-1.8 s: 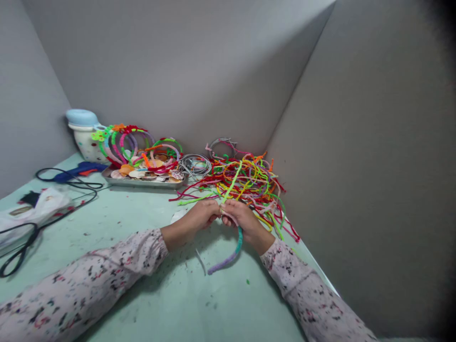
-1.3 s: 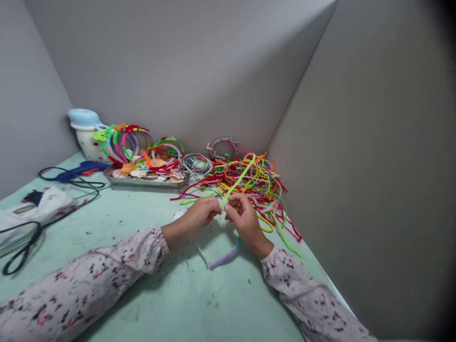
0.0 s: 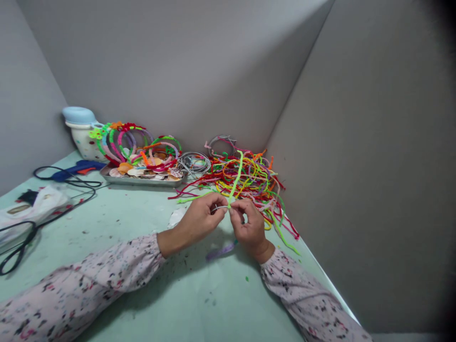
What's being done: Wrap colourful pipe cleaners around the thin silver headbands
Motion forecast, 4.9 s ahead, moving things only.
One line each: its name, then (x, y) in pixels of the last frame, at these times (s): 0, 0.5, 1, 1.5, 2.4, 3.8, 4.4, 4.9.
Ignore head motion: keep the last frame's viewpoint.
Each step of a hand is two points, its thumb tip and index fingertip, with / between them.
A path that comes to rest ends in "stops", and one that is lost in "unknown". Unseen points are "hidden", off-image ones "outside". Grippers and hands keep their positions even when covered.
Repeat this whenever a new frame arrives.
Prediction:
light green pipe cleaner: (237, 178) (239, 172) (238, 174) (222, 183) (220, 183) (218, 181) (212, 182) (208, 183)

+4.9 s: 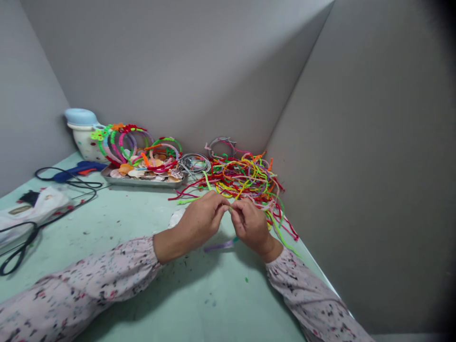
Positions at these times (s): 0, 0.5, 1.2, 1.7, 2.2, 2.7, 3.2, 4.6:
silver headband with purple and teal wrapping: (234, 241) (234, 241) (235, 241) (235, 242) (235, 241) (250, 227) hidden (235, 241)
light green pipe cleaner: (208, 183) (207, 183) (196, 188) (191, 196) (216, 219) (228, 197) hidden (181, 269)
red pipe cleaner: (185, 197) (185, 197) (185, 197) (185, 197) (185, 197) (177, 199) (188, 195) (196, 193)
left hand: (226, 206)/(229, 209) (226, 206)/(229, 209) (226, 207)/(226, 213) (228, 208)/(226, 217) (231, 208)/(224, 217) (214, 194)/(213, 201) (217, 215)/(220, 216) (219, 214)/(220, 216)
right hand: (234, 211)/(231, 209) (235, 211)/(231, 208) (235, 214)/(231, 211) (235, 214)/(231, 212) (235, 211)/(231, 209) (248, 196)/(246, 197) unknown

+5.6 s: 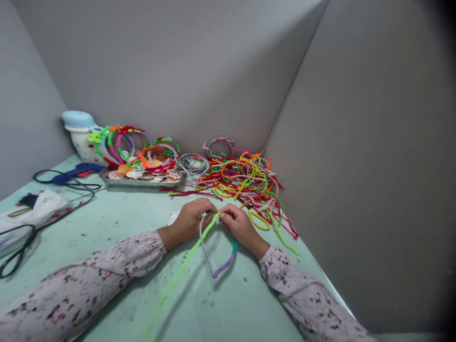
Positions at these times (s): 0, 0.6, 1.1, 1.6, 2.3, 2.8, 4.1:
silver headband with purple and teal wrapping: (235, 241) (234, 242) (234, 241) (234, 246) (233, 250) (237, 244) (236, 252)
light green pipe cleaner: (180, 271) (184, 272) (182, 270) (178, 269) (177, 274) (183, 275) (188, 281)
left hand: (217, 215)/(217, 216) (218, 216)/(217, 217) (216, 213)/(217, 216) (216, 215)/(214, 216) (216, 215)/(210, 217) (214, 209)/(219, 207) (218, 219)/(216, 219)

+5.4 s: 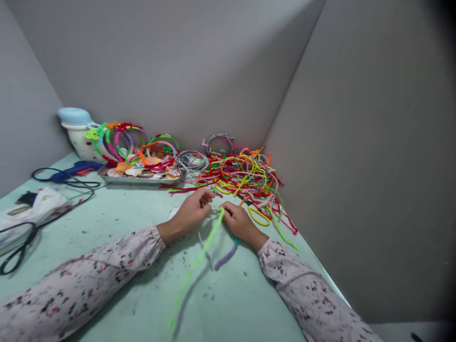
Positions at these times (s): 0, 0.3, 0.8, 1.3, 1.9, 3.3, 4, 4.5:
light green pipe cleaner: (195, 265) (194, 270) (193, 265) (182, 259) (181, 261) (183, 264) (183, 264) (184, 243)
left hand: (212, 205)/(216, 197) (218, 211)/(217, 211) (219, 208)/(216, 210) (216, 206)/(211, 213) (217, 208)/(213, 214) (218, 212)/(215, 217) (216, 213)/(215, 218) (215, 215)/(216, 218)

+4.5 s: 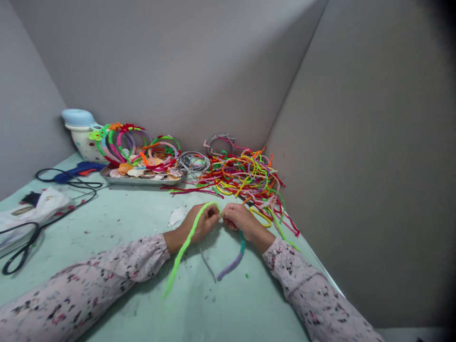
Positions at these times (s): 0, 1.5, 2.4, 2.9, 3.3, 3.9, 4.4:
silver headband with purple and teal wrapping: (242, 238) (239, 239) (239, 237) (241, 230) (238, 228) stops
light green pipe cleaner: (185, 244) (193, 172) (192, 175) (208, 172) (211, 172) (201, 175) (201, 175)
left hand: (217, 217)/(217, 220) (216, 212)/(215, 219) (216, 212)/(215, 219) (218, 210)/(226, 205) (218, 208)/(225, 207) stops
right hand: (225, 216)/(226, 218) (224, 214)/(223, 215) (225, 214)/(225, 215) (229, 207)/(230, 211) (227, 206)/(228, 209) stops

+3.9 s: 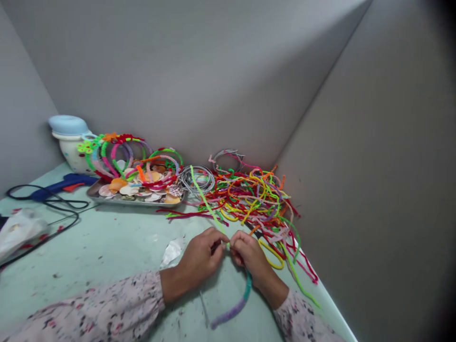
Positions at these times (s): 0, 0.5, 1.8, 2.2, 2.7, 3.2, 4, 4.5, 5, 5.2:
silver headband with purple and teal wrapping: (248, 277) (249, 277) (251, 272) (253, 267) (255, 273) (255, 273) (255, 266) (262, 253) (268, 252) (270, 251)
light green pipe cleaner: (205, 202) (205, 202) (210, 205) (213, 204) (207, 210) (202, 216) (205, 234) (222, 246) (211, 257) (214, 240)
red pipe cleaner: (198, 215) (198, 215) (198, 215) (198, 215) (198, 215) (198, 215) (198, 215) (196, 234) (192, 261) (181, 256)
left hand: (222, 246)/(230, 245) (223, 245)/(230, 245) (231, 237)/(233, 240) (233, 233)/(234, 237) (233, 238)/(232, 243) (234, 239)/(229, 244) (231, 235)/(238, 229) (232, 242)/(234, 249) (239, 256)/(241, 266) (214, 242)/(211, 245)
right hand: (233, 244)/(233, 246) (234, 244)/(233, 246) (240, 240)/(240, 241) (241, 235)/(242, 236) (241, 237)/(242, 239) (241, 237)/(242, 240) (244, 236)/(243, 237) (254, 226)/(257, 231) (263, 223)/(267, 233) (265, 222)/(271, 233)

